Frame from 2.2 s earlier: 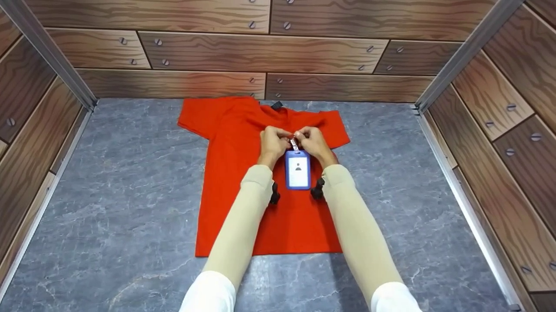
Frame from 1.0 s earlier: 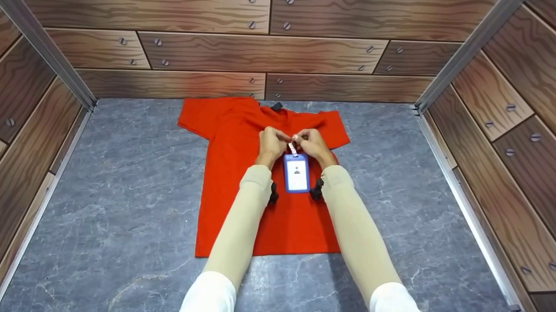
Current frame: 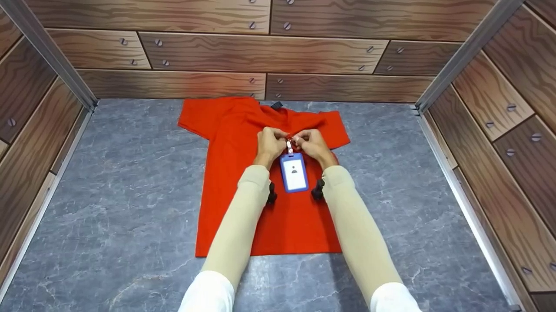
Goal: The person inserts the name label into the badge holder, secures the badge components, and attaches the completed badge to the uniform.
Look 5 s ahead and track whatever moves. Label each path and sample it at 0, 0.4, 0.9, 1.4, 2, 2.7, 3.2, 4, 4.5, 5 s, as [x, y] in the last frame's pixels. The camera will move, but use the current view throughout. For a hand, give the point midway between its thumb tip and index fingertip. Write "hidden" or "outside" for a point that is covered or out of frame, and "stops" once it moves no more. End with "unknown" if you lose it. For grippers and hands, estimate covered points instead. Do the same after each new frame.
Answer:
blue badge holder with clip: [294, 173] [292, 173] [294, 172] [295, 174] [295, 175] [296, 176] [296, 176] [294, 175] [295, 161] [295, 161]
left hand: [294, 142] [294, 140] [295, 139] [296, 141] [297, 143] [296, 146] [296, 147] [295, 145] [289, 144] [284, 148]
right hand: [302, 145] [303, 144] [302, 143] [303, 143] [304, 144] [304, 145] [304, 145] [304, 143] [311, 135] [326, 135]

